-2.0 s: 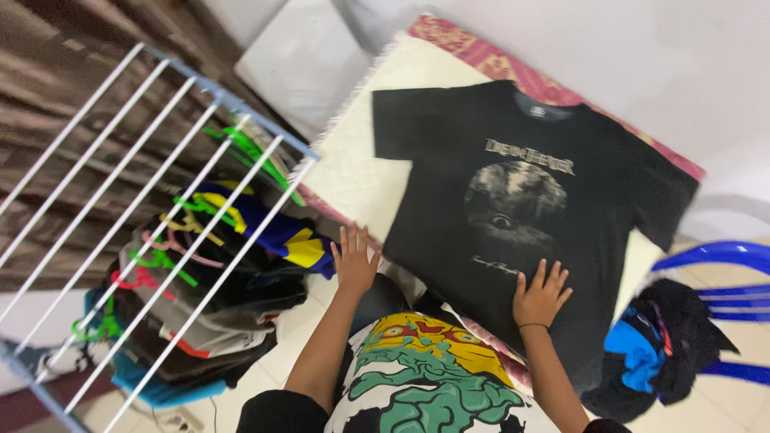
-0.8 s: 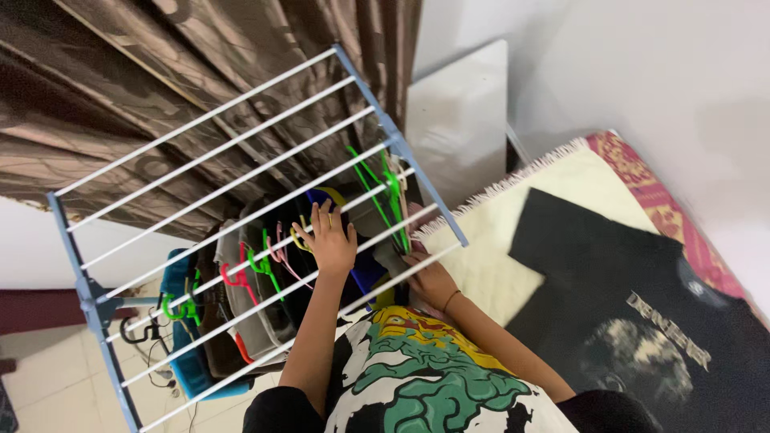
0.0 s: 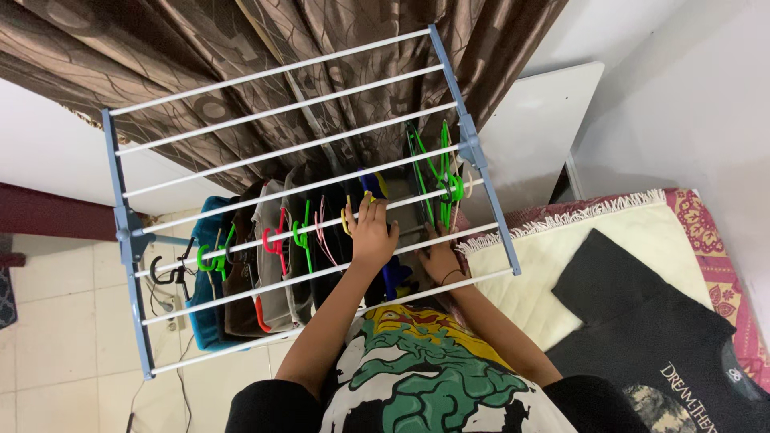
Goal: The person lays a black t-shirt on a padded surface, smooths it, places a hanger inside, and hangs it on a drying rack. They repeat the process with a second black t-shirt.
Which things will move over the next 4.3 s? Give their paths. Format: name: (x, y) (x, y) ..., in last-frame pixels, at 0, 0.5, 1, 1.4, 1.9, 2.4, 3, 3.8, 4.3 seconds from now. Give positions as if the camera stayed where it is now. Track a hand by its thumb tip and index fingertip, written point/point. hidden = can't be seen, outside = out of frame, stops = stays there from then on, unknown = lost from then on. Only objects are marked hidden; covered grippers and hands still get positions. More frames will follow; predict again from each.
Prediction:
black Dream Theater t-shirt: (662, 367) (662, 367) (662, 367) (662, 367) (662, 367) (662, 367) (662, 367) (662, 367) (676, 417)
black plastic hanger: (426, 223) (427, 240) (434, 288) (469, 345) (553, 432) outside (666, 420) (757, 415) outside
left hand: (394, 223)/(385, 203) (393, 228)/(383, 209) (398, 230)/(388, 208) (460, 277)/(462, 255) (514, 360)/(522, 346) (571, 385)/(568, 378) (665, 358)/(659, 351) (704, 337)/(694, 338) (755, 318)/(751, 294)
right hand: (418, 253)/(429, 223) (427, 269)/(421, 257) (444, 318)/(439, 308) (494, 363)/(485, 354) outside outside outside outside outside

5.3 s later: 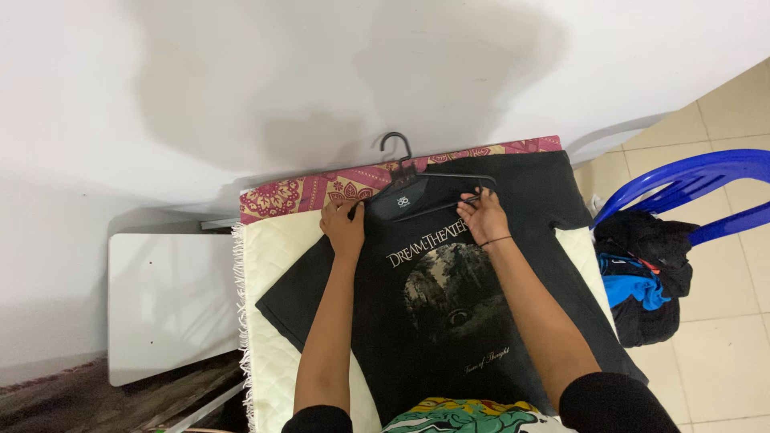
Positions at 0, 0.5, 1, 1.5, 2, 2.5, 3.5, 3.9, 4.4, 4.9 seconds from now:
black Dream Theater t-shirt: (451, 292) (439, 289) (430, 292) (443, 298) (466, 325) (475, 349) (478, 367) (485, 379) (493, 367) (497, 359)
black plastic hanger: (415, 188) (396, 193) (391, 200) (402, 242) (415, 289) (421, 321) (431, 341) (414, 355) (435, 347) (428, 349)
left hand: (361, 205)/(354, 202) (355, 211)/(357, 203) (365, 218)/(359, 216) (379, 253)/(376, 250) (394, 309)/(390, 303) (403, 340)/(399, 335) (418, 354)/(414, 351) (390, 358)/(394, 351) (424, 361)/(426, 354) (414, 363)/(420, 359)
right hand: (486, 190)/(477, 192) (416, 196)/(418, 181) (406, 203)/(426, 180) (444, 222)/(447, 205) (473, 262)/(471, 258) (487, 284)/(486, 275) (468, 339)/(468, 325) (492, 338)/(498, 309) (455, 332)/(459, 324) (466, 344)/(476, 339)

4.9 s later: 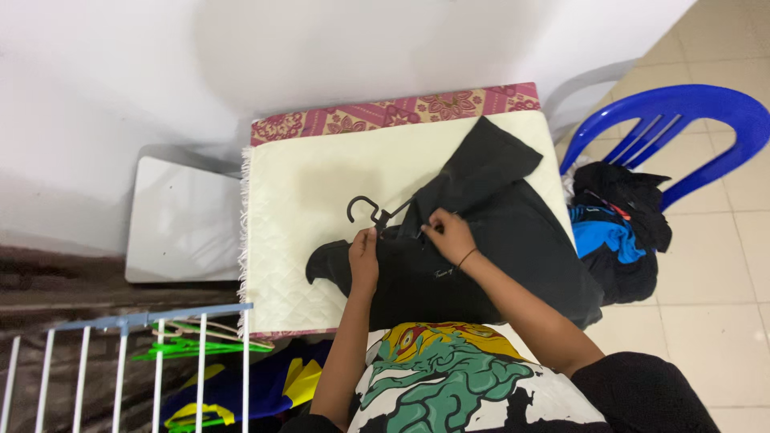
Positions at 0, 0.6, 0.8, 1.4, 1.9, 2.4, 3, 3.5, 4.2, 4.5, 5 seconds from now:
black Dream Theater t-shirt: (451, 247) (447, 252) (437, 248) (430, 257) (433, 261) (438, 255) (435, 251) (426, 253) (424, 257) (425, 259) (405, 266)
black plastic hanger: (387, 226) (372, 235) (374, 231) (378, 231) (388, 212) (414, 194) (376, 204) (360, 204) (386, 207) (384, 215) (350, 229)
left hand: (372, 229)/(380, 234) (352, 233)/(359, 238) (351, 229)/(356, 234) (356, 227)/(361, 229) (332, 229)/(332, 230) (326, 233)/(313, 225) (335, 226)/(329, 231) (323, 227)/(320, 234) (346, 228)/(339, 230) (344, 239)/(333, 225) (306, 284)/(272, 266)
right hand: (424, 228)/(433, 226) (419, 210)/(431, 192) (403, 215)/(403, 203) (414, 220)/(415, 199) (420, 208)/(420, 196) (448, 198)/(449, 187) (425, 194)/(424, 181) (449, 188)/(450, 181) (427, 206)/(428, 195) (410, 211)/(409, 206) (377, 216)/(373, 212)

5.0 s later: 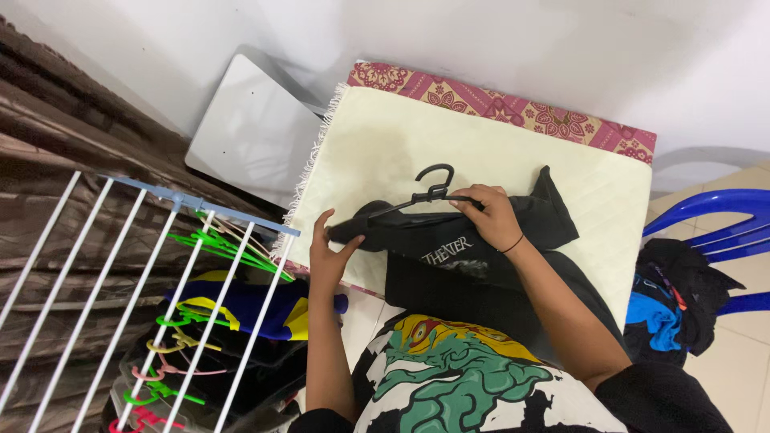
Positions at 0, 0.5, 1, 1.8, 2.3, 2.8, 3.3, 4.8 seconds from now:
black Dream Theater t-shirt: (463, 259) (451, 268) (409, 293) (362, 374) (346, 360) (330, 317) (339, 331) (280, 335)
black plastic hanger: (423, 204) (425, 211) (378, 244) (341, 354) (344, 312) (365, 255) (340, 293) (239, 361)
left hand: (362, 239)/(335, 210) (365, 265)/(361, 252) (310, 311)/(286, 297) outside outside (244, 415)/(249, 412) (250, 408)/(198, 393) (234, 379)/(244, 380)
right hand: (456, 202)/(453, 196) (459, 208)/(456, 201) (406, 236)/(405, 229) (361, 330)/(359, 320) (372, 297)/(370, 288) (396, 259)/(398, 250) (368, 286)/(365, 278) (487, 277)/(501, 251)

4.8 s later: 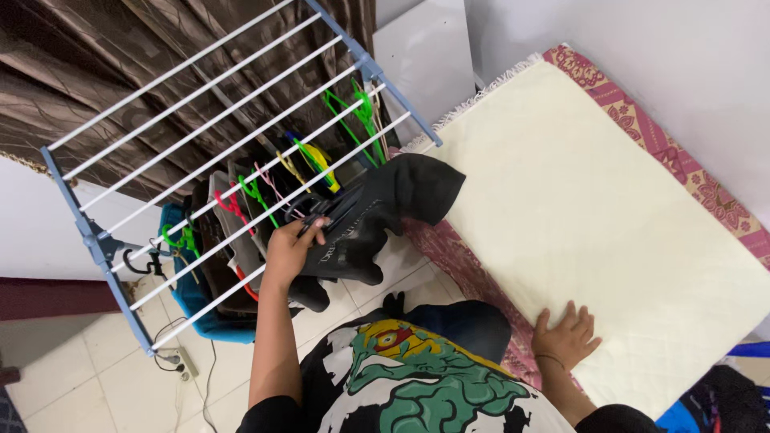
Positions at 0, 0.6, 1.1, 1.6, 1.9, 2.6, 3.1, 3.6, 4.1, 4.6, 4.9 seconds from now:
black Dream Theater t-shirt: (371, 219) (360, 241) (358, 257) (357, 264) (370, 261) (365, 264) (365, 260) (366, 263) (383, 275) (399, 276) (395, 266)
black plastic hanger: (331, 214) (337, 226) (342, 238) (344, 245) (349, 254) (344, 246) (348, 251) (347, 250) (374, 257) (394, 263) (395, 258)
left hand: (322, 223)/(324, 231) (337, 239)/(320, 250) (327, 247)/(314, 257) (333, 256)/(324, 263) (338, 265)/(330, 275) (339, 255)/(330, 267) (336, 257)/(336, 257) (331, 260)/(329, 261) (351, 266)/(349, 259) (376, 278)/(378, 270) (357, 284)/(362, 258)
right hand: (546, 310)/(574, 300) (453, 250)/(459, 234) (392, 244)/(388, 234) (394, 245)/(396, 243) (395, 247)/(396, 243) (395, 260)/(396, 256) (405, 238)/(402, 219) (400, 252)/(393, 241) (416, 266)/(414, 257) (424, 279)/(420, 268) (437, 268)/(433, 256)

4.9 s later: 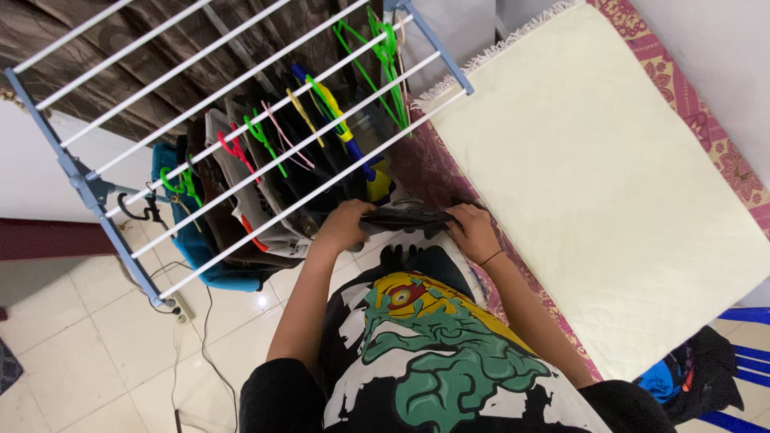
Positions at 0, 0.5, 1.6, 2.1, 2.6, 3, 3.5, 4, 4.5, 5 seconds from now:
black Dream Theater t-shirt: (407, 221) (416, 224) (418, 230) (403, 226) (404, 217) (422, 210) (417, 191) (385, 165) (353, 104) (358, 115)
black plastic hanger: (407, 213) (422, 213) (428, 214) (411, 209) (417, 203) (444, 210) (433, 179) (392, 152) (358, 94) (356, 105)
left hand: (365, 237)/(372, 210) (354, 216)/(354, 207) (389, 227)/(381, 216) (369, 217)/(365, 207) (342, 200)/(344, 196) (335, 194)/(339, 185) (317, 154)/(319, 146) (313, 103)/(308, 85) (310, 99)/(294, 64) (314, 104)/(305, 68)
right hand: (450, 226)/(447, 213) (467, 222)/(464, 212) (461, 225)/(461, 217) (448, 213)/(449, 205) (457, 212)/(460, 206) (473, 231)/(478, 228) (446, 200)/(450, 200) (407, 169)/(407, 167) (366, 119)/(369, 116) (355, 130)/(357, 123)

